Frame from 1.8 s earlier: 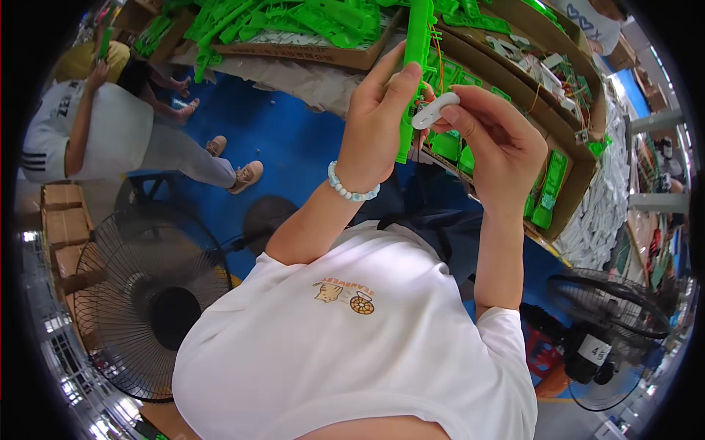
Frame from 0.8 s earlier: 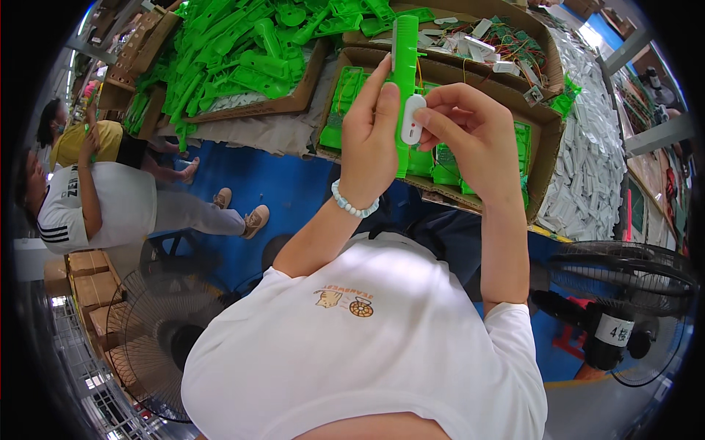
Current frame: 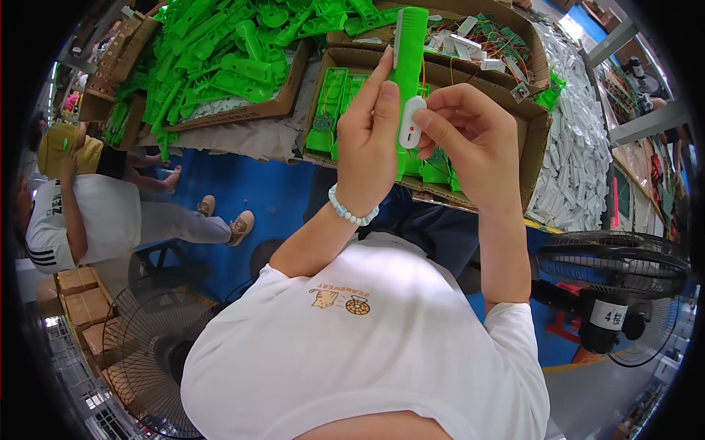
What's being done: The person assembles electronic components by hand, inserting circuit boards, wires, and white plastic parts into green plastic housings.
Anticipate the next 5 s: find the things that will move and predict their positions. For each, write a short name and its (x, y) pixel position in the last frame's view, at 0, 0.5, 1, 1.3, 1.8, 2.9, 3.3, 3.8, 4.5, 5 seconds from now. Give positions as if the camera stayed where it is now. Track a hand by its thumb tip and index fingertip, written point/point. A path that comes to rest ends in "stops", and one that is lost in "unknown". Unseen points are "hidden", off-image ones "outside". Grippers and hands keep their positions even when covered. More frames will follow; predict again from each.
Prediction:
green plastic housing with circuit board: (408, 90) (395, 86) (388, 78) (399, 84) (396, 96) (373, 73) (406, 92) (474, 142) (479, 154) (479, 154)
white oval plastic cover: (412, 122) (397, 109) (393, 104) (406, 108) (403, 123) (375, 121) (404, 132) hidden hidden hidden
green plastic housing with circuit board: (551, 92) (551, 92) (551, 92) (551, 92) (551, 92) (551, 92) (551, 92) (551, 92) (567, 85) (595, 78)
left hand: (388, 87)/(392, 58) (380, 82)/(404, 68) (376, 74)/(393, 54) (384, 78)/(383, 47) (385, 92)/(381, 53) (357, 96)/(376, 49) (383, 113)/(390, 72) (349, 165)/(358, 151) (345, 170)/(353, 163) (400, 147)/(414, 128)
right hand: (421, 116)/(423, 111) (412, 111)/(411, 101) (411, 131)/(410, 101) (416, 121)/(416, 99) (408, 141)/(408, 134) (389, 147)/(426, 101) (410, 156)/(442, 125) (468, 146)/(488, 136) (549, 96)/(565, 109) (588, 104)/(615, 98)

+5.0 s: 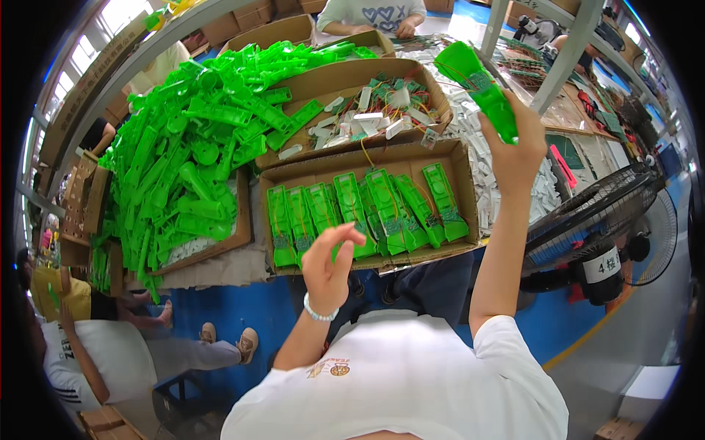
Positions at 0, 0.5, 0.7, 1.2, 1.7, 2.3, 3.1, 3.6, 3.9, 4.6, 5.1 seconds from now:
green plastic housing with circuit board: (481, 88) (400, 134) (365, 144) (318, 152) (305, 175) (297, 230) (379, 244) (357, 277) (345, 267) (339, 250) (250, 275)
small white wired battery: hidden hidden (382, 200) (350, 224) (327, 241) (393, 180) (386, 184) (358, 224) (342, 208) (337, 204) (232, 246)
left hand: (347, 243)/(350, 223) (342, 143)/(315, 81) (321, 145)/(325, 88) (315, 165)/(297, 113) (306, 190)/(260, 142) (327, 255)/(257, 206) (346, 277)/(348, 241) (322, 268)/(374, 253) (314, 259)/(356, 244) (328, 250)/(328, 237) (241, 284)/(260, 256)
right hand: (486, 116)/(506, 94) (431, 156)/(434, 119) (393, 175)/(407, 132) (377, 211)/(382, 190) (338, 253)/(328, 227) (397, 188)/(404, 170) (391, 192)/(386, 170) (364, 224)/(356, 208) (350, 232)/(348, 225) (343, 241)/(338, 215) (263, 231)/(257, 219)

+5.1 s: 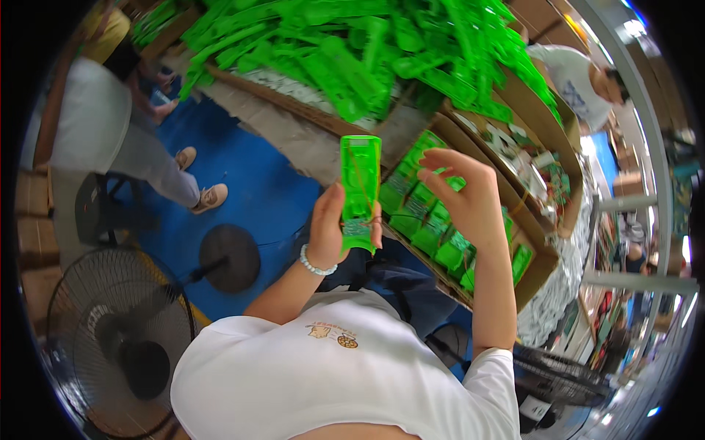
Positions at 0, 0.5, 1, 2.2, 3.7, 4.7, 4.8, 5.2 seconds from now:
green plastic housing with circuit board: (359, 192) (264, 188) (289, 180) (489, 228) (489, 230) (473, 217) (473, 216) (496, 229)
small white wired battery: (360, 142) (244, 144) (270, 125) hidden hidden (503, 158) (505, 157) (516, 168)
white oval plastic cover: hidden hidden (355, 69) (497, 269) (487, 261) (460, 225) (456, 224) (473, 251)
left hand: (333, 187)/(372, 178) (234, 186)/(275, 164) (258, 172)/(304, 151) (500, 230)/(496, 201) (490, 230)/(487, 195) (468, 201)/(487, 207) (467, 197)/(488, 207) (481, 218)/(497, 214)
right hand: (422, 175)/(423, 156) (323, 99)/(323, 97) (368, 64)/(362, 57) (500, 268)/(512, 254) (495, 261)/(495, 251) (482, 258)/(491, 242) (476, 264)/(491, 247) (465, 276)/(475, 265)

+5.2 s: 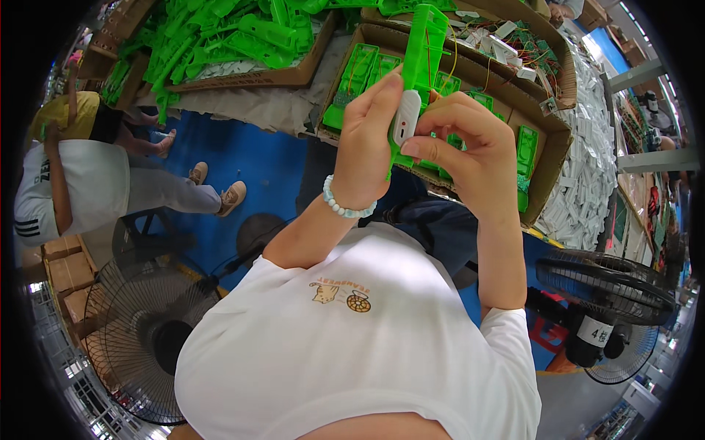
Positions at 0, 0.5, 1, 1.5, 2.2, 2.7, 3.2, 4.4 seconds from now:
green plastic housing with circuit board: (419, 82) (426, 89) (413, 77) (430, 83) (523, 154) (514, 157) stops
small white wired battery: (403, 14) (425, 17) (379, 3) (405, 16) hidden hidden hidden hidden
white oval plastic cover: (407, 118) (415, 126) (411, 131) (426, 127) hidden hidden hidden hidden
left hand: (393, 78)/(424, 73) (404, 74)/(440, 77) (378, 86)/(429, 46) (408, 103)/(453, 81) (282, 200)/(277, 182) (320, 255)/(324, 229) (312, 237)/(309, 209) (307, 234)/(307, 233)
right hand: (408, 148)/(418, 133) (420, 150)/(433, 133) (417, 156)/(460, 113) (433, 156)/(474, 121) (516, 175)/(543, 165) (516, 187)/(532, 173) (518, 205)/(533, 191) (445, 18)/(455, 18)

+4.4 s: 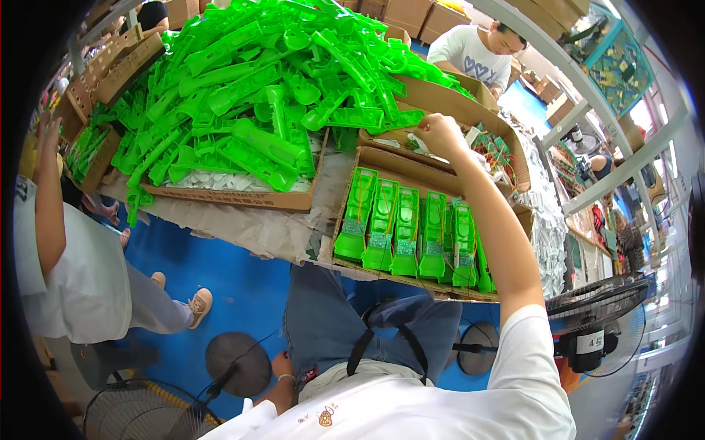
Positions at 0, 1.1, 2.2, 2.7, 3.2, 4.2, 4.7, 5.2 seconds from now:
circuit board with wires and battery: hidden (466, 109) (366, 334) (375, 335) (378, 328) (407, 331) (455, 309) (451, 282)
green plastic housing shell: hidden hidden hidden hidden hidden (303, 177) (385, 244) (416, 285)
left hand: (288, 352)/(286, 351) (296, 357)/(296, 358) (354, 341)/(359, 329) (368, 343)/(373, 333) (336, 292)/(337, 275) (276, 232)/(282, 199) (364, 293)/(374, 253) (405, 314)/(385, 232)
right hand: (422, 133)/(428, 130) (474, 107)/(477, 98) (375, 335)/(373, 330) (383, 333)/(384, 328) (389, 327)/(391, 322) (420, 328)/(422, 324) (469, 308)/(476, 303) (462, 280)/(464, 274)

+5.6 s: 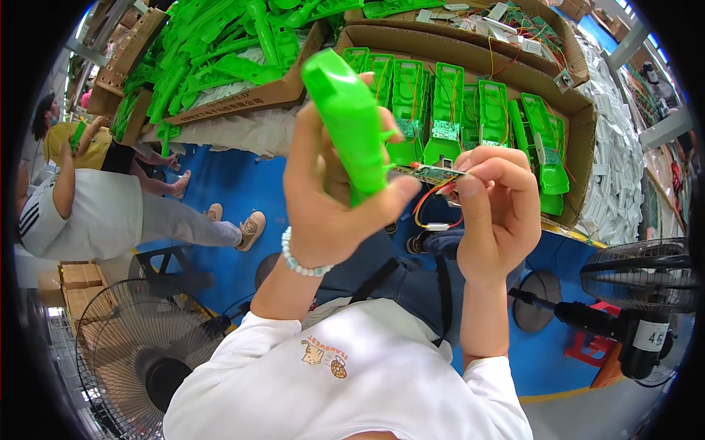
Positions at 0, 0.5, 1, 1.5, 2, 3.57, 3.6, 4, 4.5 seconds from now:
circuit board with wires and battery: (432, 173) (434, 171) (441, 156) (428, 256) (422, 251) (458, 219) (457, 220) (452, 216) (447, 215)
green plastic housing shell: (352, 126) (352, 152) (369, 149) (372, 149) (407, 153) (484, 178) (483, 178) (480, 177) (472, 174)
left hand: (403, 178)/(351, 76) (401, 167)/(359, 86) (412, 152)/(367, 90) (351, 139)/(382, 122) (381, 147)/(411, 141) (431, 199)/(449, 160) (431, 202)/(451, 162) (428, 204)/(443, 162) (417, 203)/(437, 162)
right hand: (458, 179)/(476, 164) (502, 162)/(499, 157) (467, 169)/(471, 136) (442, 255)/(446, 241) (438, 261)/(440, 248) (473, 224)/(478, 213) (473, 223)/(479, 213) (468, 219)/(478, 211) (464, 217)/(473, 204)

